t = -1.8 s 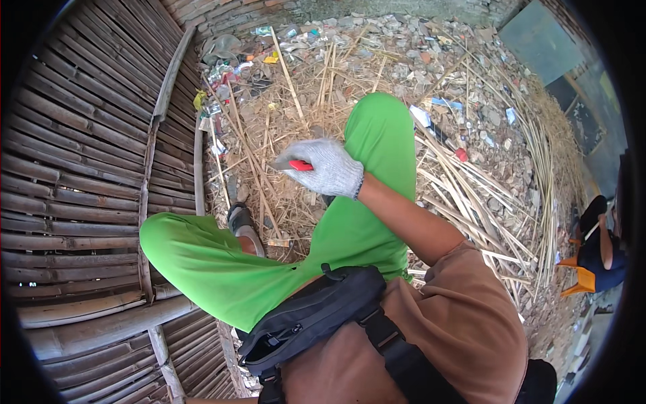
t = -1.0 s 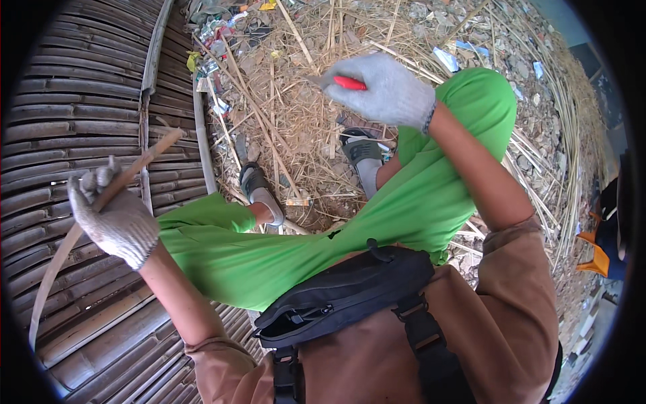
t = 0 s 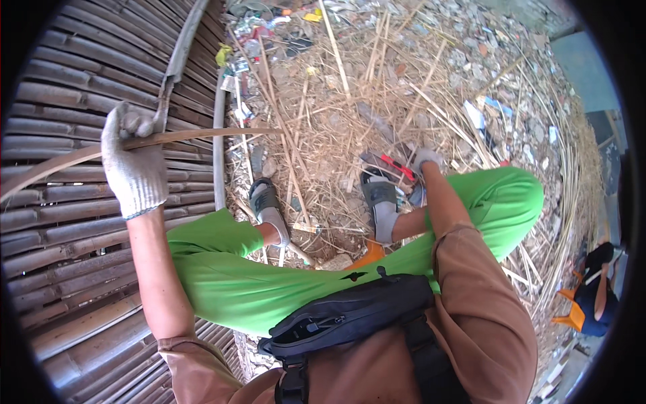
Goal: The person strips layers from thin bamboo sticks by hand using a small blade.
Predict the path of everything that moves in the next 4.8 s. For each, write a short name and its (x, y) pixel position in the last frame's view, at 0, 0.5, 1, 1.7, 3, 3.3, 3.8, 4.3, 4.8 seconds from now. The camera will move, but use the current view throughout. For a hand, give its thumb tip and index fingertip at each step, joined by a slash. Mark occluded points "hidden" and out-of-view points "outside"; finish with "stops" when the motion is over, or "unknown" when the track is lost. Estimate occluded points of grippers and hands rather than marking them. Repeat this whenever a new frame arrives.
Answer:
long thin bamboo strip: (167, 137) (166, 127) (192, 95) (235, 115) (228, 117) (225, 122) (231, 114) (228, 121) (219, 115)
long dark machete: (389, 133) (410, 120) (388, 95) (379, 106) (290, 140) (257, 140) (276, 137) (312, 138) (317, 140)
left hand: (113, 111)/(124, 109) (108, 85)/(114, 75) (127, 69)/(144, 39) (164, 82)/(173, 56) (168, 74)/(178, 50) (169, 76)/(182, 54) (169, 71)/(177, 53) (160, 79)/(166, 63) (157, 77)/(162, 61)
right hand: (415, 163)/(419, 157) (422, 134)/(428, 129) (396, 132)/(402, 133) (385, 140)/(389, 144) (301, 175)/(309, 171) (285, 178)/(299, 175) (299, 176)/(307, 174) (328, 172)/(334, 176) (328, 171)/(332, 168)

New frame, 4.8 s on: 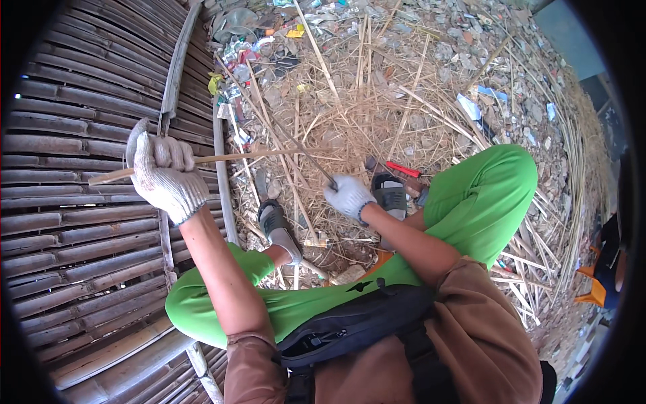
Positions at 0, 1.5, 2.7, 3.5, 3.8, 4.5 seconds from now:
long thin bamboo strip: (207, 159) (218, 152) (210, 157) (215, 161) (219, 163) (228, 158)
long dark machete: (311, 160) (310, 167) (328, 177) (294, 169) (273, 174) (306, 160)
left hand: (144, 133)/(146, 117) (146, 122)/(151, 105) (143, 141)/(150, 121) (156, 164)/(164, 147) (155, 170)/(171, 156) (169, 171)/(185, 149)
right hand: (326, 189)/(330, 184) (319, 194)/(325, 193) (328, 202)/(337, 202) (310, 199)/(321, 198) (290, 203)/(301, 201) (322, 191)/(329, 192)

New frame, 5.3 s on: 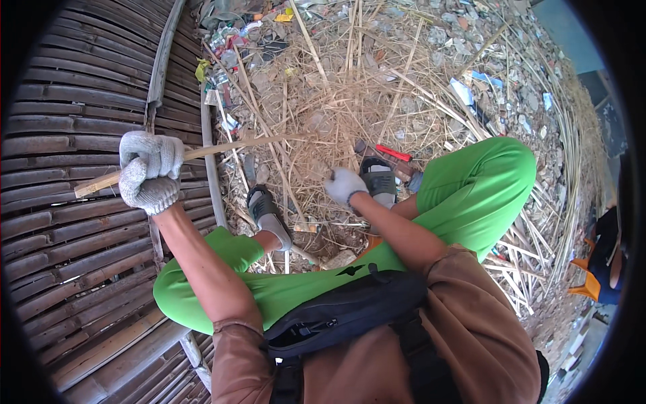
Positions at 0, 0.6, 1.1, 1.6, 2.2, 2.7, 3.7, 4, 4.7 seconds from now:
long thin bamboo strip: (202, 151) (197, 154) (198, 146) (196, 147) (193, 151) (186, 155) (186, 162) (198, 165) (183, 145)
long dark machete: (323, 160) (321, 154) (304, 153) (311, 154) (267, 151) (265, 154) (223, 164) (277, 164) (294, 151)
left hand: (139, 167)/(151, 145) (134, 166)/(145, 150) (131, 136)/(140, 112) (128, 135)/(135, 117) (125, 141)/(132, 123) (122, 146)/(128, 128) (128, 171)/(141, 181) (134, 176)/(148, 190) (126, 150)/(129, 123)
right hand: (325, 179)/(330, 178) (326, 180)/(335, 184) (309, 180)/(319, 180) (317, 180)/(325, 180) (289, 185)/(297, 182) (293, 195)/(300, 193) (266, 202)/(273, 191) (291, 197)/(300, 196) (303, 186)/(311, 183)

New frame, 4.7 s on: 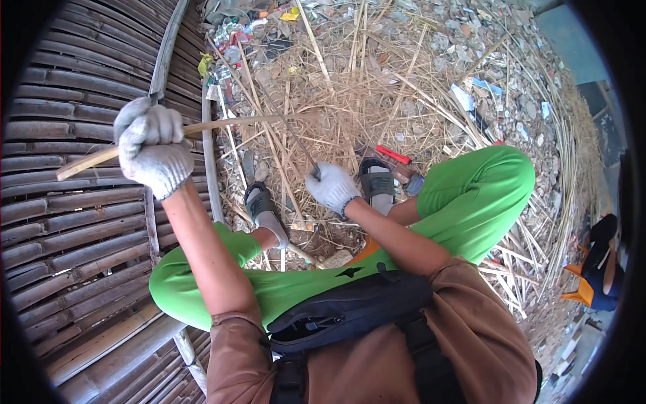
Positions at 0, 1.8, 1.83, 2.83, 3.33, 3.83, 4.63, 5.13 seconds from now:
long thin bamboo strip: (197, 127) (207, 131) (206, 132) (206, 132) (203, 134) (203, 136) (206, 144) (208, 141)
long dark machete: (302, 146) (335, 154) (336, 153) (327, 150) (312, 150) (302, 152) (297, 145) (317, 150)
left hand: (137, 127)/(143, 99) (155, 128)/(158, 110) (155, 129)/(159, 111) (152, 118)/(154, 106) (144, 122)/(148, 119) (143, 122)/(147, 126) (148, 130)/(150, 132) (147, 124)/(150, 127)
right hand: (309, 181)/(316, 179) (332, 177)/(338, 178) (330, 177)/(336, 178) (325, 178)/(331, 180) (313, 179)/(320, 176) (307, 182)/(313, 180) (309, 180)/(315, 175) (316, 174)/(320, 174)

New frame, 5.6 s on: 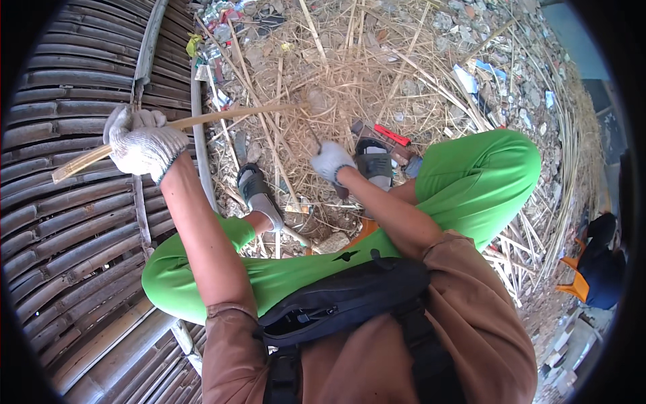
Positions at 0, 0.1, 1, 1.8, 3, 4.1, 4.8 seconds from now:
long thin bamboo strip: (190, 121) (185, 125) (183, 138) (185, 129) (191, 126) (198, 94) (185, 109)
long dark machete: (309, 129) (269, 128) (231, 132) (278, 134) (318, 125) (292, 127) (256, 119)
left hand: (121, 114)/(124, 113) (115, 121)/(119, 122) (118, 135)/(123, 143) (117, 119)/(124, 130) (123, 117)/(126, 126) (120, 92)/(151, 97) (114, 96)/(138, 110)
right hand: (311, 155)/(316, 156) (288, 160)/(291, 153) (272, 171)/(279, 167) (289, 158)/(296, 154) (322, 162)/(330, 160) (298, 160)/(306, 159) (280, 163)/(289, 160)

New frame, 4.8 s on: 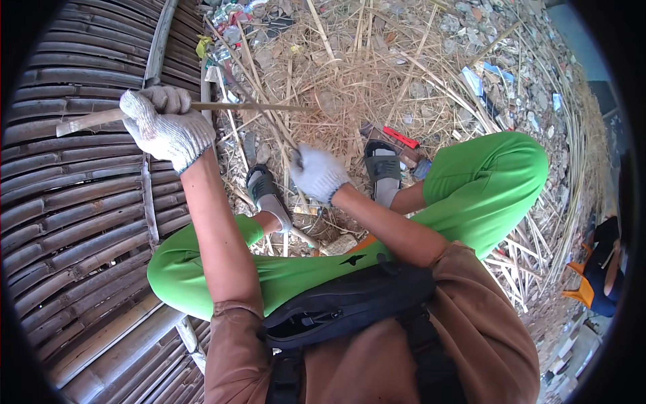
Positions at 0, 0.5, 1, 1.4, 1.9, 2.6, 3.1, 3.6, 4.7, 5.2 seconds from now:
long thin bamboo strip: (200, 106) (202, 108) (206, 110) (200, 122) (202, 119) (198, 130) (192, 131) (189, 128) (193, 130) (196, 124)
long dark machete: (268, 119) (318, 134) (325, 132) (290, 127) (326, 140) (281, 129) (236, 129) (230, 127) (243, 129) (262, 129)
left hand: (130, 91)/(153, 105) (125, 98)/(148, 111) (130, 100)/(152, 113) (119, 120)/(134, 127) (127, 119)/(144, 127) (115, 139)/(129, 141) (119, 137)/(142, 150) (122, 134)/(141, 145) (135, 132)/(147, 152) (140, 120)/(152, 142)
right hand: (291, 163)/(301, 161) (314, 160)/(320, 159) (316, 156)/(323, 155) (306, 161)/(312, 157) (322, 164)/(327, 160) (303, 162)/(310, 158) (279, 172)/(286, 169) (281, 169)/(289, 163) (286, 168)/(293, 163) (291, 167)/(297, 162)

